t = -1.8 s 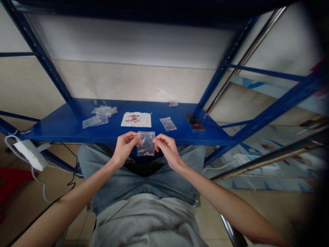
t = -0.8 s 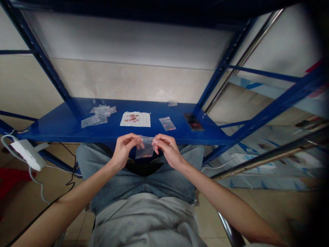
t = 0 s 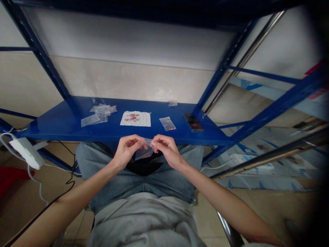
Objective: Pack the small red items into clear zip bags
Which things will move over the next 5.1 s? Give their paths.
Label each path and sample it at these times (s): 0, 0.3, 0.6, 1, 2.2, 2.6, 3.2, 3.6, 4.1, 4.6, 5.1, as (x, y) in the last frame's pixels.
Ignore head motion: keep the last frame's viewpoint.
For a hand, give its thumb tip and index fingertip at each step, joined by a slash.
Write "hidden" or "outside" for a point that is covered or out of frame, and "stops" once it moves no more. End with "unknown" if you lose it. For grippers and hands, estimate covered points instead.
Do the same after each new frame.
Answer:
clear zip bag with red items: (144, 149) (144, 150) (145, 151) (146, 154) (145, 151) (147, 149) (163, 148) (173, 102) (161, 120) (167, 121) (167, 121)
clear zip bag: (90, 120) (90, 120) (90, 120) (90, 120) (90, 120) (90, 120) (90, 120) (90, 120) (90, 120) (89, 119) (81, 106)
left hand: (145, 140)/(145, 144) (146, 141)/(146, 145) (149, 144)/(148, 148) (148, 145)/(148, 149) (146, 141)/(145, 148) (146, 142)/(146, 147) (152, 152)/(147, 158) (150, 158)/(143, 163) (147, 158)/(147, 163) (145, 170)/(145, 170) (137, 153)/(138, 155)
right hand: (152, 142)/(152, 146) (152, 143)/(152, 147) (151, 143)/(151, 148) (150, 146)/(151, 150) (150, 143)/(150, 148) (151, 143)/(157, 148) (162, 137)/(167, 140) (177, 102)/(180, 106) (163, 112)/(158, 109) (103, 119)/(92, 115) (94, 111)/(89, 107)

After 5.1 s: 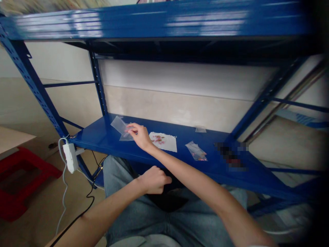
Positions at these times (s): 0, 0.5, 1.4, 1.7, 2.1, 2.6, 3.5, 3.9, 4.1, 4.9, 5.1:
clear zip bag: (120, 126) (174, 161) (179, 181) (181, 184) (174, 175) (177, 174) (182, 175) (181, 176) (180, 176) (172, 175) (172, 179)
left hand: (161, 182)/(162, 184) (171, 173)/(180, 169) (173, 175)/(169, 180) (178, 182)/(170, 187) (173, 181)/(170, 186) (178, 174)/(174, 176) (175, 177)/(182, 165) (173, 178)/(179, 170) (177, 179)/(180, 177) (174, 178)/(179, 176) (173, 180)/(174, 181)
right hand: (129, 131)/(126, 128) (181, 163)/(181, 161) (179, 170)/(179, 173) (178, 172)/(182, 178) (174, 176)/(175, 175) (179, 170)/(179, 170) (180, 169)/(181, 168) (186, 169)/(185, 171) (184, 170)/(183, 168) (179, 178)/(175, 179) (177, 183)/(169, 179)

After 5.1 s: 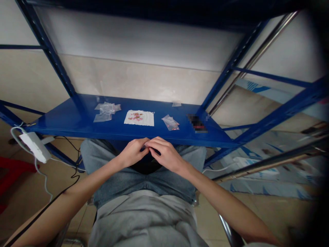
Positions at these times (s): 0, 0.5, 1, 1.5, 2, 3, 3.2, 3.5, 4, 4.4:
clear zip bag: (145, 146) hidden hidden hidden (138, 137) (133, 136) stops
left hand: (148, 148)/(150, 148) (151, 159)/(156, 156) (147, 159)/(151, 158) (141, 142)/(139, 144) (149, 129)/(144, 133) (144, 130)/(140, 134) stops
right hand: (151, 149)/(143, 147) (146, 166)/(142, 163) (146, 165)/(146, 166) (147, 150)/(140, 149) (143, 115)/(142, 116) (143, 114)/(142, 114) (137, 118)/(137, 118) (133, 128)/(134, 130) (143, 112)/(141, 114) (141, 118)/(142, 119)

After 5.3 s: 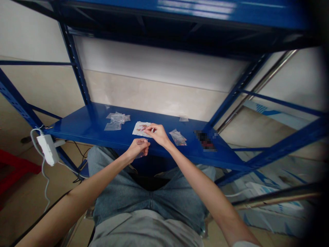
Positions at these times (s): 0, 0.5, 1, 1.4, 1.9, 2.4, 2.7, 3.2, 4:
clear zip bag: (141, 149) (141, 148) (142, 149) (142, 149) (141, 149) (142, 148) (141, 148) (142, 149) (157, 154)
left hand: (152, 143)/(147, 146) (152, 143)/(147, 146) (152, 143)/(147, 146) (152, 143)/(147, 148) (150, 140)/(146, 144) (154, 142)/(149, 146) (151, 141)/(146, 144) (153, 144)/(148, 149) (163, 159)/(165, 162)
right hand: (145, 130)/(145, 131) (147, 129)/(147, 129) (145, 128)/(145, 128) (142, 138)/(143, 140) (148, 124)/(146, 125) (147, 127)/(146, 128) (147, 127)/(146, 128) (143, 137)/(144, 138) (163, 148)/(163, 153)

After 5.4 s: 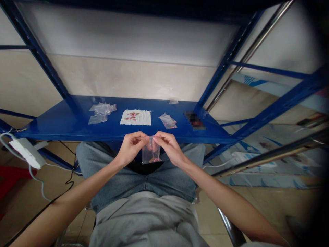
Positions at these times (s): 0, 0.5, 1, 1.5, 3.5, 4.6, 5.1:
clear zip bag: (151, 150) (151, 154) (150, 150) (152, 149) (165, 118) stops
clear zip bag: (98, 119) (98, 119) (98, 119) (98, 119) (97, 122) (140, 152) hidden
left hand: (151, 137)/(150, 143) (153, 142)/(152, 146) (150, 138)/(149, 143) (150, 139)/(148, 144) (145, 160)/(143, 161) (145, 156)/(148, 154) (139, 155)/(145, 155)
right hand: (153, 136)/(154, 145) (152, 141)/(154, 148) (154, 138)/(150, 144) (153, 137)/(152, 143) (105, 119)/(106, 119) (145, 152)/(139, 153) (143, 170)/(137, 160)

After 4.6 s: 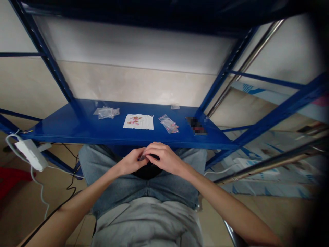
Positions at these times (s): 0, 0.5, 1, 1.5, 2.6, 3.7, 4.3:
clear zip bag: (143, 156) hidden hidden hidden (128, 144) (126, 145) (124, 145)
left hand: (148, 160)/(151, 158) (142, 159)/(147, 159) (146, 165)/(152, 161) (145, 166)/(149, 164) (143, 137)/(138, 140) stops
right hand: (148, 156)/(142, 157) (145, 174)/(140, 164) (144, 170)/(144, 172) (147, 174)/(145, 173) (138, 122)/(137, 123) (131, 122)/(131, 124) (134, 123)/(136, 124)

